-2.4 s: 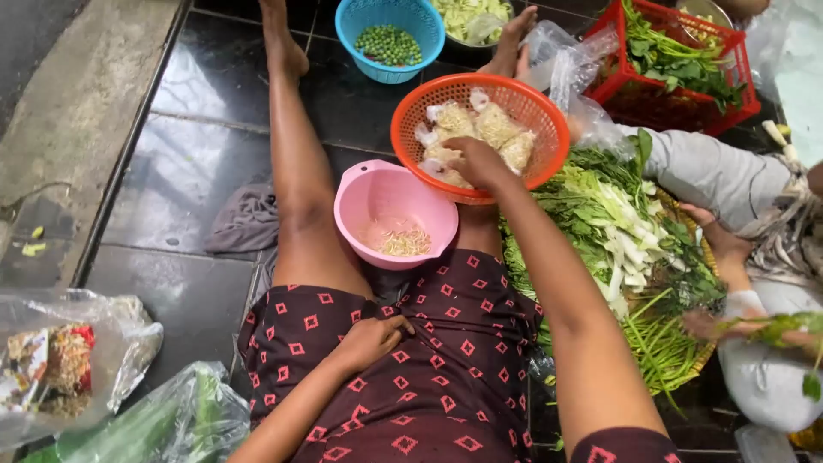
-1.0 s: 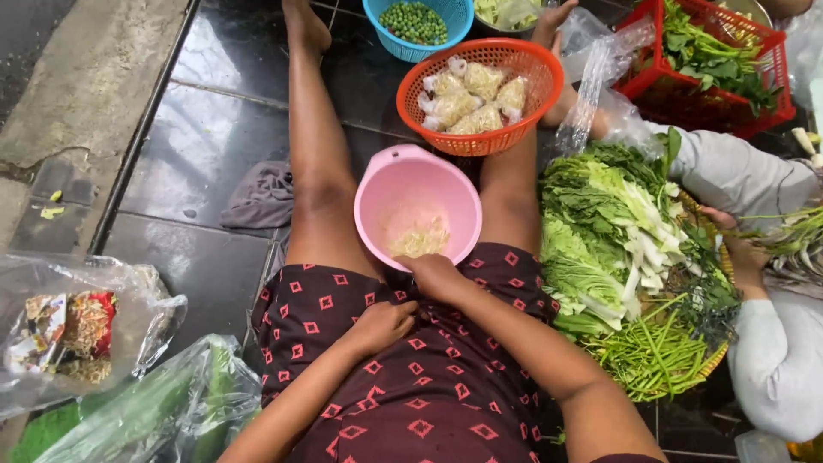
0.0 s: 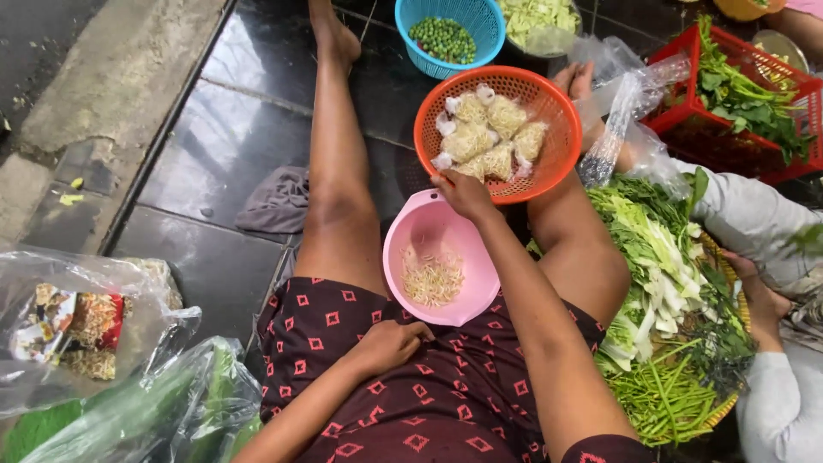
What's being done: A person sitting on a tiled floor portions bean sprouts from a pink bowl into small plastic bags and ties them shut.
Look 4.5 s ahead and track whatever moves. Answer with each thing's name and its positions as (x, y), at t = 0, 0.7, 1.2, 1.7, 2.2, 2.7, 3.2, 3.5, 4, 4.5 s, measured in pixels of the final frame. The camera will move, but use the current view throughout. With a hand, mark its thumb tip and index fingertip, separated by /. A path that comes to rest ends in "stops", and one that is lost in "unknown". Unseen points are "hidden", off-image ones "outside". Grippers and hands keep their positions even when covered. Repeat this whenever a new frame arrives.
orange plastic basket: (498, 134) (466, 135) stops
small bag of bean sprouts: (499, 161) (483, 156) (475, 258) (450, 337) (432, 340) (435, 352) (421, 319) (420, 320) (417, 324) (419, 339)
left hand: (415, 339)/(426, 337) (412, 336)/(423, 332) (410, 325)/(430, 330) (409, 340)/(420, 330) (417, 357)/(434, 336) (422, 368)/(431, 366) (410, 334)/(413, 338) (410, 335)/(416, 335) (413, 342)/(419, 342) (415, 351)/(416, 357)
right hand: (437, 184)/(440, 175) (453, 184)/(458, 188) (486, 257)/(476, 240) (416, 364)/(404, 356) (417, 358)/(404, 348) (453, 374)/(456, 319) (474, 325)/(481, 275) (446, 355)/(435, 320) (449, 371)/(430, 358) (437, 383)/(425, 374)

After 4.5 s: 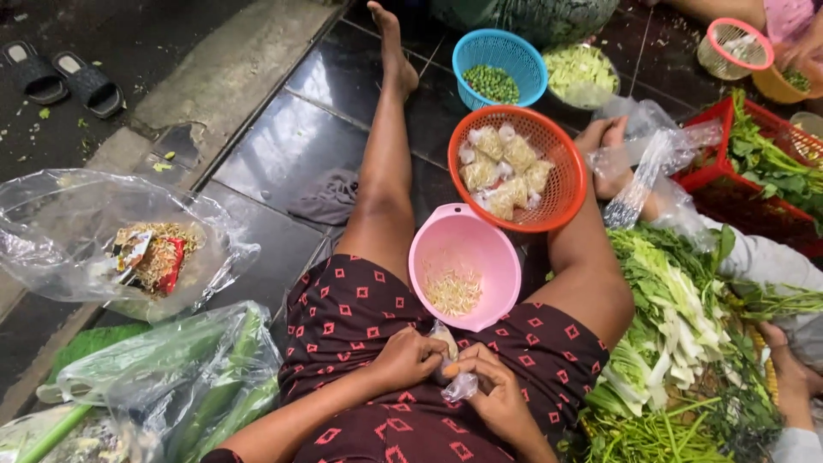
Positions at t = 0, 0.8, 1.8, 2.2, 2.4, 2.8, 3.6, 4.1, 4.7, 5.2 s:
small bag of bean sprouts: (442, 345) (440, 338) (436, 321) (435, 322) (434, 321) (434, 322) (437, 334) stops
left hand: (435, 357)/(435, 363) (434, 360)/(438, 358) (431, 346)/(447, 343) (432, 350)/(446, 352) (432, 353)/(439, 359) (432, 353)/(435, 359) (422, 354)/(432, 363) (441, 350)/(440, 365) (445, 344)/(453, 352) (450, 334)/(455, 347)
right hand: (455, 388)/(445, 377) (460, 366)/(450, 348) (452, 346)/(450, 332) (452, 339)/(451, 331) (453, 341)/(451, 329) (447, 343)/(449, 318) (450, 374)/(436, 338) (458, 373)/(453, 347) (435, 373)/(438, 338) (447, 361)/(454, 334)

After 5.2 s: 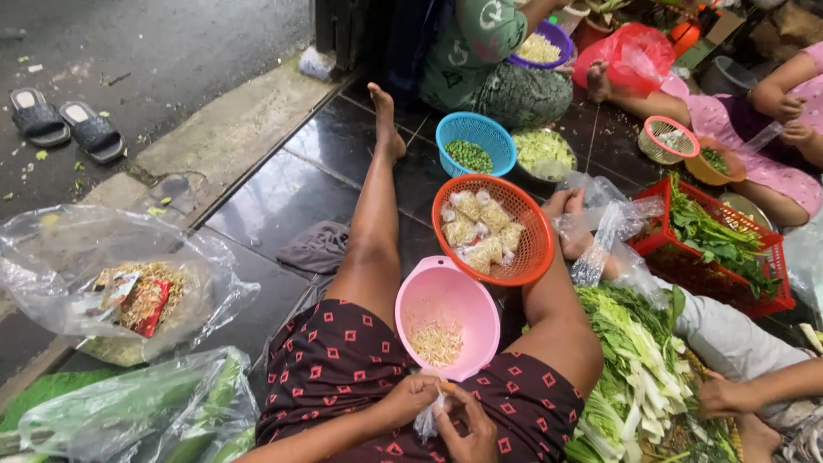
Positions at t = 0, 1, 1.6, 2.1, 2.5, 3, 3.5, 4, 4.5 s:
left hand: (439, 389)/(443, 402) (424, 423)/(427, 429) (430, 412)/(429, 424) (431, 408)/(438, 411) (436, 411)/(445, 413) (439, 411)/(448, 413) (427, 414)/(433, 413) (422, 422)/(425, 418) (425, 419)/(421, 417)
right hand: (436, 416)/(444, 388) (438, 422)/(434, 413) (450, 428)/(458, 420) (449, 412)/(451, 388) (441, 411)/(440, 401) (452, 415)/(465, 402) (444, 422)/(439, 392) (440, 421)/(426, 377) (437, 425)/(434, 376)

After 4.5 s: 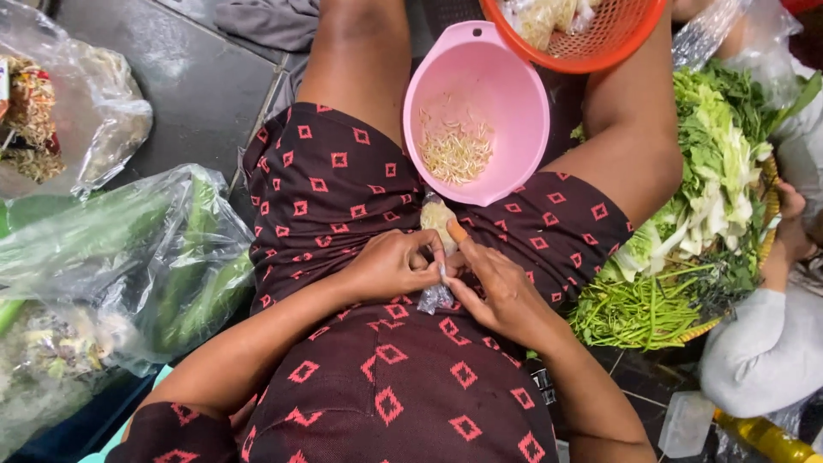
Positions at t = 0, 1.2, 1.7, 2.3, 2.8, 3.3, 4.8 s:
small bag of bean sprouts: (438, 224) (439, 248) (445, 264) (449, 258) (453, 255) (453, 238) (451, 237)
left hand: (435, 270)/(430, 266) (435, 280)/(449, 264) (446, 304)/(446, 294) (441, 302)/(445, 293) (445, 301)/(443, 299) (437, 294)/(431, 282) (435, 290)/(441, 289)
right hand: (449, 281)/(452, 230) (465, 288)/(483, 246) (465, 309)/(475, 259) (461, 303)/(472, 270) (471, 306)/(479, 267) (472, 297)/(489, 240) (464, 291)/(475, 237)

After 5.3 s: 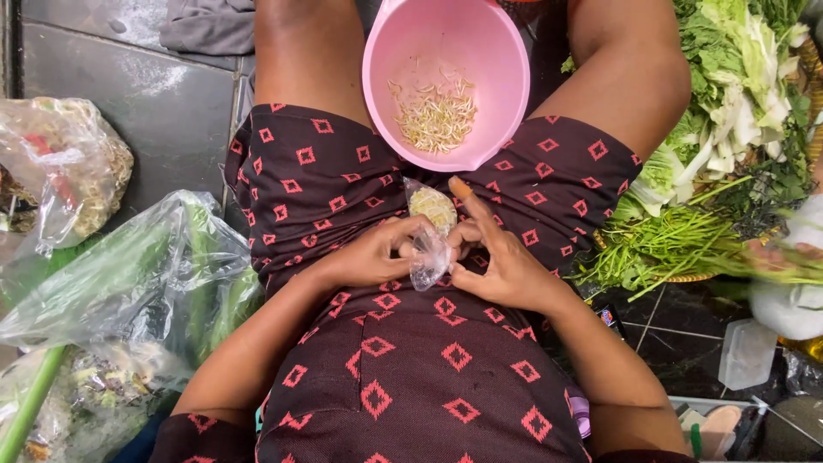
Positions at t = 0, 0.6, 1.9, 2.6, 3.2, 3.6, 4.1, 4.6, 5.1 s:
small bag of bean sprouts: (432, 213) (430, 218) (430, 221) (428, 220) (431, 220) (432, 216) (429, 206) (407, 175) (380, 176)
left hand: (424, 268)/(437, 247) (414, 270)/(438, 254) (415, 270)/(437, 259) (424, 282)/(426, 282) (428, 275)/(445, 252) (432, 279)/(444, 265) (430, 274)/(443, 255) (392, 266)/(394, 265) (352, 215)/(349, 201)
right hand: (454, 268)/(456, 182) (449, 284)/(424, 203) (453, 278)/(426, 201) (450, 289)/(417, 218) (460, 281)/(441, 203) (460, 283)/(455, 225) (454, 271)/(486, 233) (431, 193)/(424, 164) (381, 176)/(363, 147)

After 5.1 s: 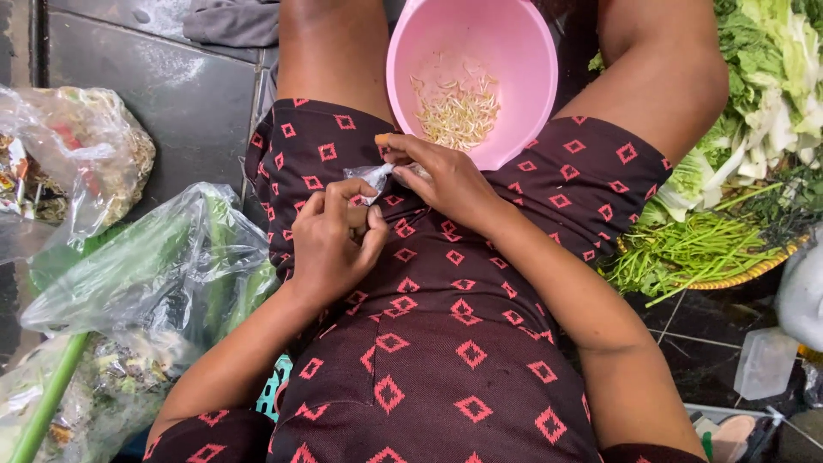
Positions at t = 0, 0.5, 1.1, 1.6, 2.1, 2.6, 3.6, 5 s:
small bag of bean sprouts: (399, 171) (399, 189) (438, 182) (440, 181) (437, 182) stops
left hand: (370, 209)/(368, 195) (388, 209)/(379, 190) (407, 206)/(400, 190) (412, 216)/(408, 209) (417, 225)/(415, 213) (422, 234)/(420, 224) (423, 225)/(416, 219) (420, 232)/(414, 229)
right hand: (398, 171)/(382, 140) (402, 188)/(401, 171) (430, 208)/(437, 197) (432, 214)/(430, 205) (435, 228)/(427, 216) (441, 241)/(440, 230) (435, 230)/(420, 204) (431, 233)/(416, 215)

